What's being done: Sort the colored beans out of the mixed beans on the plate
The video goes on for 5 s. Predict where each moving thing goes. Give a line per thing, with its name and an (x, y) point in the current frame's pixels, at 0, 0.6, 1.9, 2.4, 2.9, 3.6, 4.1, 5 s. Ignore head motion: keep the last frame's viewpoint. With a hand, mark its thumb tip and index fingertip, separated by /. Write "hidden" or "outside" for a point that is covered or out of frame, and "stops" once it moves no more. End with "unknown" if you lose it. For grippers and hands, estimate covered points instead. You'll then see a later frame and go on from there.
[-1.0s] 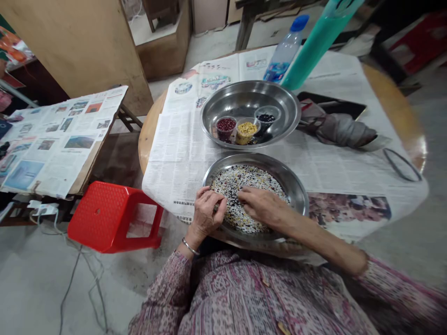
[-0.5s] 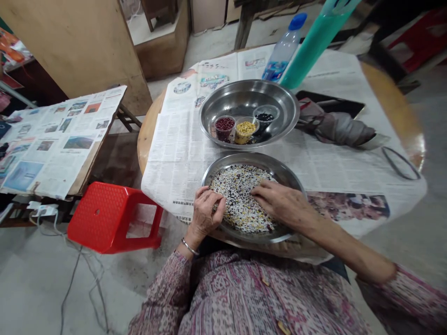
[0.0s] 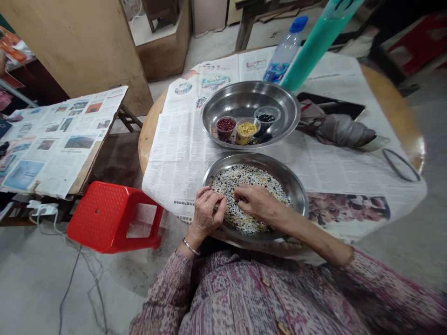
right hand: (240, 200)/(236, 203) (241, 191)/(232, 191) (247, 222)/(240, 225) (252, 174)/(243, 173) (238, 190)/(233, 190) (228, 207)/(224, 208) (244, 185)/(241, 189) (222, 123)/(219, 127)

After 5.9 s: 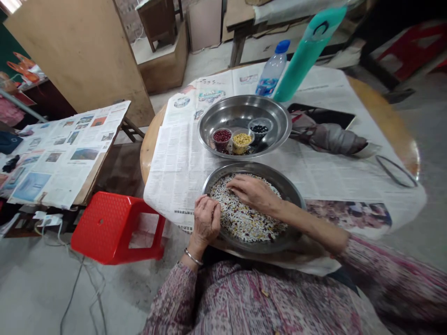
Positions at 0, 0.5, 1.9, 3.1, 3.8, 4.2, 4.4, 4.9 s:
right hand: (232, 187)/(225, 189) (244, 202)/(240, 204) (250, 216)/(248, 221) (256, 222)/(252, 228) (229, 202)/(228, 191) (246, 200)/(244, 205) (268, 216)/(266, 219) (229, 204)/(226, 195)

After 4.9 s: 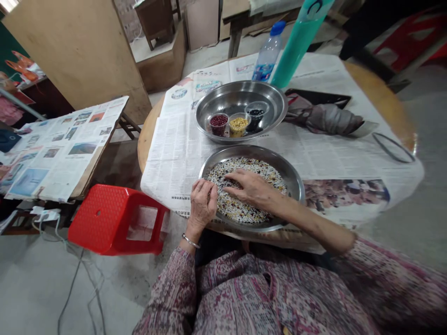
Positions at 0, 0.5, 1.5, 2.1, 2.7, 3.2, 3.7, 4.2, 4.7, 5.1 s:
left hand: (215, 187)/(218, 193) (215, 187)/(219, 194) (215, 187)/(219, 193) (235, 200)/(229, 192) (247, 173)/(251, 173) (259, 216)/(267, 214) (239, 195)/(238, 178) (254, 187)/(261, 186) (261, 207)/(274, 210) (240, 173)/(238, 165)
right hand: (225, 188)/(223, 180) (229, 194)/(225, 197) (225, 209)/(212, 193) (248, 191)/(234, 188) (270, 186)/(263, 189) (277, 186)/(268, 193) (277, 185)/(271, 193) (277, 186)/(275, 192) (281, 185)/(276, 191) (282, 184)/(277, 190)

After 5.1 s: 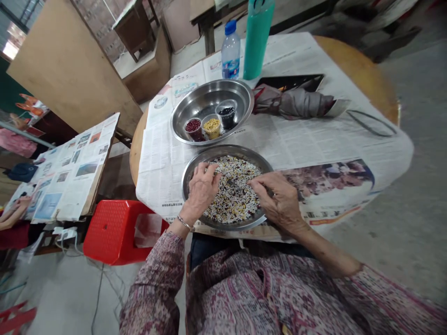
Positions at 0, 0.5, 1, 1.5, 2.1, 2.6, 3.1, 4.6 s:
left hand: (220, 175)/(217, 167) (225, 181)/(231, 180) (219, 203)/(232, 202) (219, 181)/(226, 180) (218, 214)/(218, 212) (239, 179)/(225, 163) (244, 192)/(249, 195) (211, 188)/(217, 193)
right hand: (253, 183)/(251, 189) (252, 184)/(251, 190) (251, 184)/(251, 190) (251, 184)/(251, 191) (250, 185)/(250, 191) (259, 181)/(251, 185) (269, 179)/(258, 182) (262, 179)/(258, 184)

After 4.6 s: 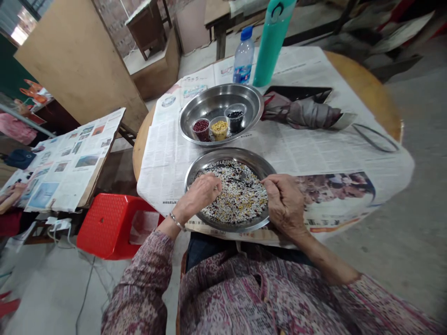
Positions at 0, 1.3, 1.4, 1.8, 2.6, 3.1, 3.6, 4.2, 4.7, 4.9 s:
left hand: (214, 188)/(220, 194) (247, 190)/(251, 176) (239, 186)/(239, 170) (228, 188)/(224, 173) (215, 210)/(214, 207) (232, 191)/(236, 183) (221, 180)/(228, 179) (237, 196)/(247, 193) (229, 183)/(235, 182) (225, 196)/(228, 199)

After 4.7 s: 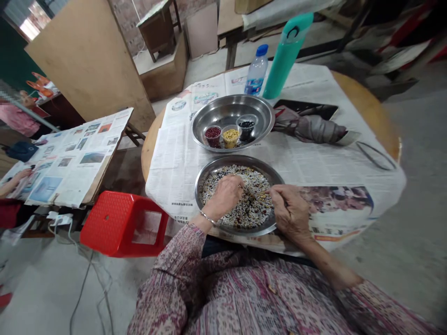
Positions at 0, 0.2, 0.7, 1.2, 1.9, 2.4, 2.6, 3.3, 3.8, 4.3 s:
left hand: (238, 188)/(243, 188) (234, 200)/(236, 204) (220, 205)/(222, 207) (215, 207)/(220, 203) (211, 205)/(215, 199) (218, 207)/(219, 215) (220, 206)/(219, 214) (216, 205)/(218, 207) (213, 205)/(217, 204) (212, 204)/(217, 203)
right hand: (272, 191)/(266, 195) (271, 192)/(266, 196) (234, 191)/(239, 185) (223, 200)/(220, 203) (228, 188)/(225, 187) (229, 206)/(219, 206) (218, 186)/(212, 185) (242, 203)/(241, 204) (233, 195)/(226, 193) (226, 197)/(223, 202)

